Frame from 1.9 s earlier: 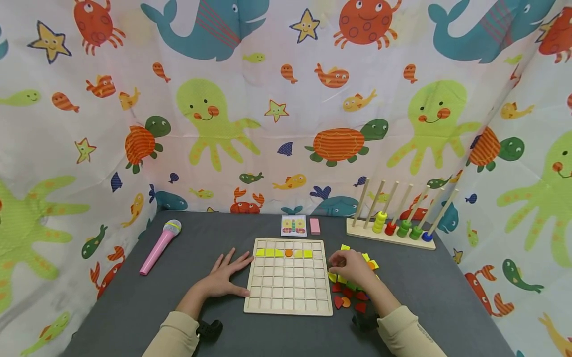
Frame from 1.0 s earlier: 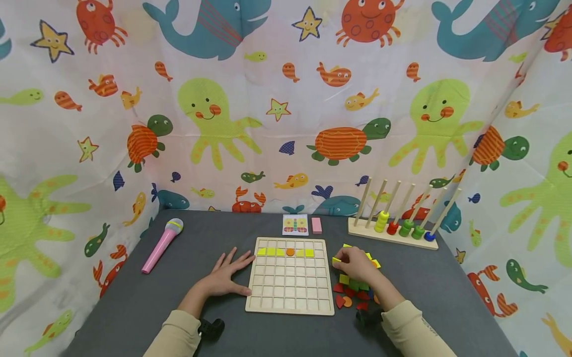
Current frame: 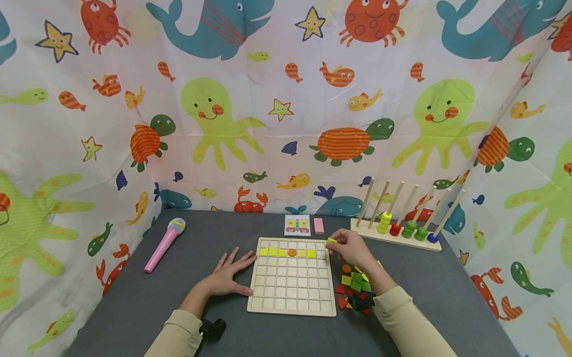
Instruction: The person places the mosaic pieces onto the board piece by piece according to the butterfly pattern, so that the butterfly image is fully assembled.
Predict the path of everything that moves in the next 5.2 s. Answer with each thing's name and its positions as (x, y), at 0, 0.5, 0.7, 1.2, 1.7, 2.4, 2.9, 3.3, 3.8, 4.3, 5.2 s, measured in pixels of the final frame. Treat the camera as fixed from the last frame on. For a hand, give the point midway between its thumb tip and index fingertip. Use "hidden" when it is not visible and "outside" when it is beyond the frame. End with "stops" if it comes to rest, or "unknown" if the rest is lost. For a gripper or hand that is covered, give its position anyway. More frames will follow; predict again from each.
yellow mosaic tile: (331, 241) (325, 240) (325, 241) (322, 249) (321, 253) stops
yellow mosaic tile: hidden hidden hidden hidden hidden hidden hidden hidden (367, 273) (367, 272) (334, 247)
right hand: (329, 242) (325, 239) (325, 238) (322, 247) (323, 251) (322, 250) (336, 249) (353, 255) (368, 267) (368, 271) (337, 245)

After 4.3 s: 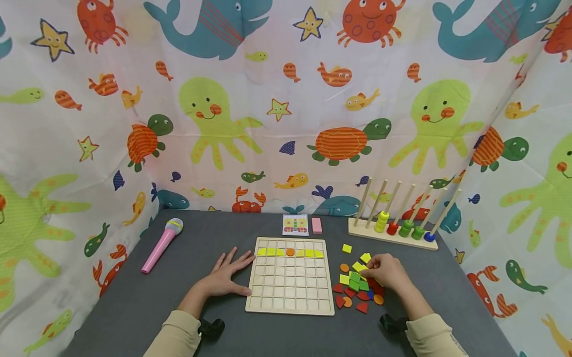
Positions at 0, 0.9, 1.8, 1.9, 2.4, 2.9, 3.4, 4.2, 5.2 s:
yellow mosaic tile: (365, 271) (332, 246) (289, 247) (285, 249) (265, 258) (261, 259) stops
right hand: (366, 270) (335, 244) (291, 246) (287, 247) (269, 253) (263, 255) (264, 255) (276, 247) (327, 253)

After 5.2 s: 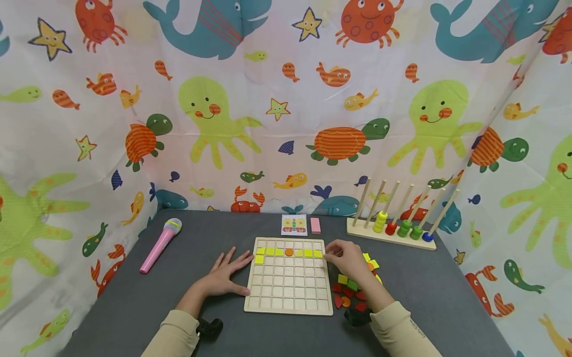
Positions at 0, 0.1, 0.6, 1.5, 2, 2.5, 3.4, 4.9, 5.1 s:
orange round mosaic piece: hidden hidden (342, 267) (318, 253) (299, 247) (279, 252) (267, 259) stops
right hand: (326, 253) (331, 255) (344, 264) (320, 253) (300, 246) (280, 249) (271, 257) (319, 239) (328, 239)

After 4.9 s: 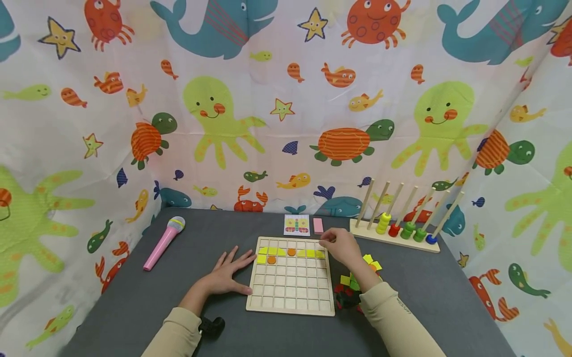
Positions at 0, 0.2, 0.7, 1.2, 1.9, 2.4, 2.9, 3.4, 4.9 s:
yellow square mosaic tile: hidden hidden (347, 249) (347, 250) (323, 243) (306, 246) (285, 255) (281, 258) (281, 260)
right hand: (321, 239) (330, 239) (346, 244) (348, 250) (325, 241) (309, 243) (290, 252) (285, 255) (333, 255)

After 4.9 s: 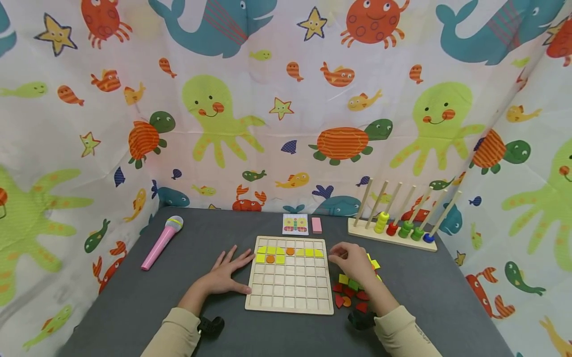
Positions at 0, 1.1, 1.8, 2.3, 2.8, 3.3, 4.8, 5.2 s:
green square mosaic tile: hidden (354, 276) (347, 267) (327, 261) (309, 257) (294, 258) stops
right hand: (332, 254) (356, 274) (349, 265) (331, 256) (313, 253) (298, 252) (307, 251) (324, 254)

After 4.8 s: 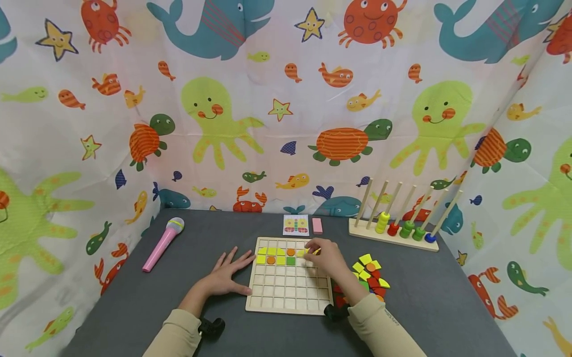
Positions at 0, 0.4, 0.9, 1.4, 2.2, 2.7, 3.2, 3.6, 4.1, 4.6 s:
yellow square mosaic tile: (344, 280) (344, 280) (344, 280) (344, 279) (336, 263) (317, 257) (303, 256) (301, 259) stops
right hand: (307, 251) (325, 255) (344, 267) (345, 276) (338, 262) (320, 252) (306, 252) (303, 254) (303, 258) (314, 254)

